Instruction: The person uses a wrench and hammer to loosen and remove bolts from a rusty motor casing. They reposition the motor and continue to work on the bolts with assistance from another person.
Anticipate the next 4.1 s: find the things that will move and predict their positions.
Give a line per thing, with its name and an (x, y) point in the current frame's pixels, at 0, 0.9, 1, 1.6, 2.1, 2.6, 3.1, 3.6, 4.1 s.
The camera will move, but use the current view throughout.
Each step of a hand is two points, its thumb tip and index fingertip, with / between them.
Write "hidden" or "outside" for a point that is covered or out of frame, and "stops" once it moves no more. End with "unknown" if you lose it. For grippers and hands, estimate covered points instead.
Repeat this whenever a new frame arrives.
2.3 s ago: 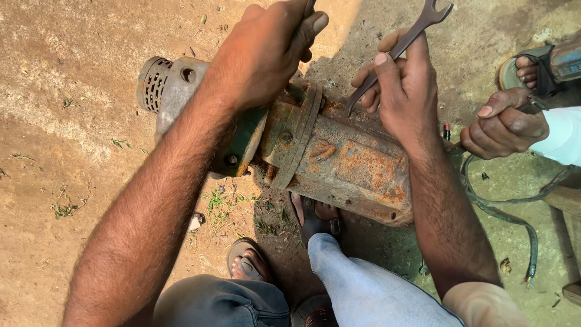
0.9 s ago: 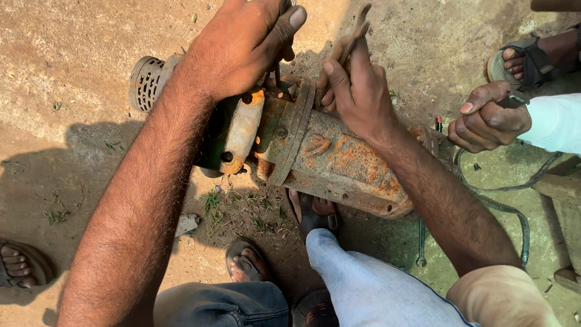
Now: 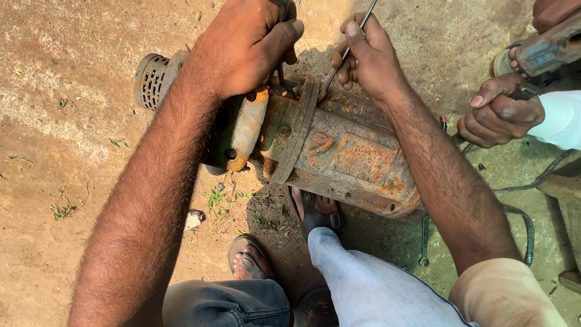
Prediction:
open-ended steel wrench: (350, 45) (347, 46) (351, 47) (364, 71) (353, 47) (382, 49) (353, 43) (341, 83) (348, 42)
left hand: (298, 23)/(288, 40) (299, 13)/(280, 35) (300, 12)/(282, 33) (296, 12)/(277, 23) (297, 16)/(283, 26) (289, 15)/(281, 25) (293, 12)/(282, 15) (292, 10)/(279, 29) (292, 2)/(282, 23)
right hand: (353, 24)/(344, 33) (353, 23)/(342, 38) (355, 32)/(348, 45) (353, 79)/(345, 82) (363, 22)/(352, 39) (398, 29)/(381, 47) (365, 17)/(351, 33) (327, 91)/(324, 93) (352, 21)/(338, 38)

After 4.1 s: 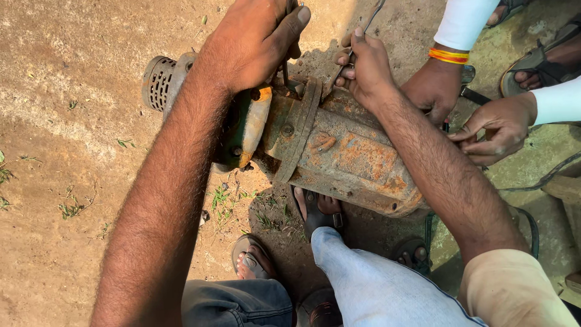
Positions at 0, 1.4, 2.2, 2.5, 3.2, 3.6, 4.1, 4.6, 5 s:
open-ended steel wrench: (353, 48) (391, 35) (359, 37) (371, 62) (396, 32) (351, 41) (362, 77) (350, 44) (355, 81)
right hand: (358, 28)/(344, 44) (396, 25)/(382, 42) (348, 47)/(336, 57) (366, 65)/(353, 72) (407, 12)/(382, 29) (356, 25)/(337, 41) (346, 86)/(338, 87) (352, 26)/(337, 44) (334, 91)/(333, 94)

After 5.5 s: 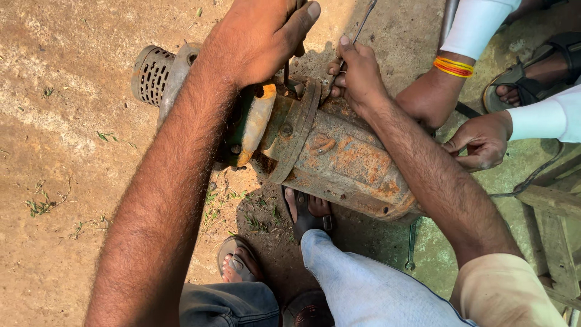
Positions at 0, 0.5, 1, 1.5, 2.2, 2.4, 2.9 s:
open-ended steel wrench: (349, 50) (392, 38) (346, 87) (357, 79) (374, 48) (370, 49) (350, 44)
dark metal spanner: (292, 33) (291, 35) (293, 31) (291, 32) (294, 36) (301, 39) (305, 26)
left hand: (309, 10)/(301, 20) (308, 11)/(294, 32) (311, 10)/(290, 32) (312, 9)/(297, 23) (309, 10)/(307, 16) (321, 19)/(311, 31) (332, 3)/(331, 3)
right hand: (345, 37)/(339, 54) (402, 23)/(383, 44) (332, 93)/(332, 104) (343, 84)/(336, 94) (384, 25)/(368, 53) (379, 25)/(363, 50) (356, 19)/(344, 46)

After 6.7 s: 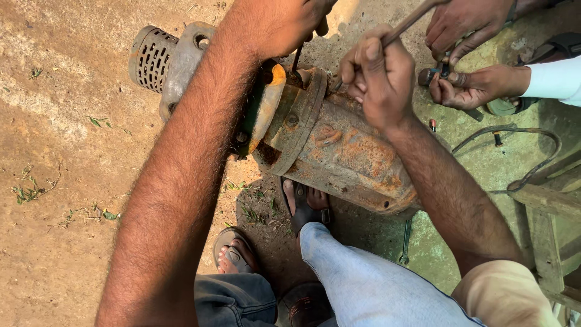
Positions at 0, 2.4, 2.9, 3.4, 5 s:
open-ended steel wrench: (383, 43) (354, 48) (356, 47) (376, 38) (388, 38)
right hand: (367, 52)/(355, 63) (359, 30)/(350, 59) (358, 33)/(348, 59) (389, 12)/(369, 39) (397, 21)/(375, 45)

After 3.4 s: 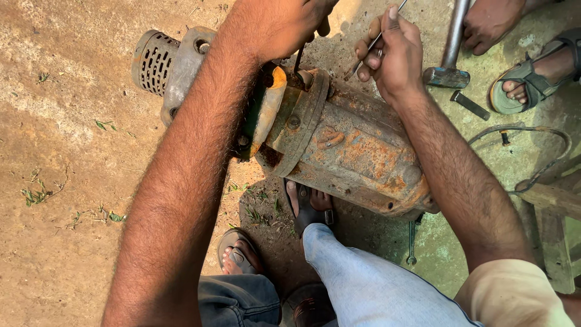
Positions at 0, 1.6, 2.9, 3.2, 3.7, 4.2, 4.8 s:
open-ended steel wrench: (378, 38) (389, 39) (354, 45) (361, 61) (353, 47) (395, 36) (361, 45)
right hand: (391, 11)/(371, 39) (399, 21)/(376, 45) (361, 21)/(349, 48) (350, 67)/(345, 85) (357, 21)/(347, 47) (399, 22)/(384, 47) (365, 28)/(353, 49)

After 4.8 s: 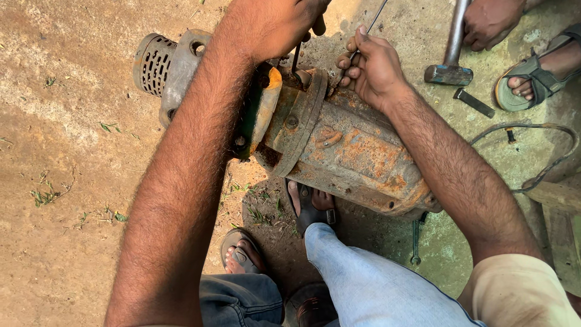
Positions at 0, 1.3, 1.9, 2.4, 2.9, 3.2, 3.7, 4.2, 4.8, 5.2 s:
open-ended steel wrench: (360, 45) (355, 39) (372, 34) (394, 39) (368, 48) (387, 31) (338, 87) (343, 68) (337, 72) (335, 71)
dark metal spanner: (304, 22) hidden (305, 16) (304, 17) (306, 13) (305, 13) (310, 13) (316, 8) (311, 11) (311, 12)
right hand: (363, 28)/(352, 49) (357, 28)/(347, 54) (379, 10)/(363, 43) (370, 53)/(360, 77) (350, 57)/(347, 81) (381, 35)/(362, 59) (334, 99)/(334, 88) (337, 101)/(341, 92) stops

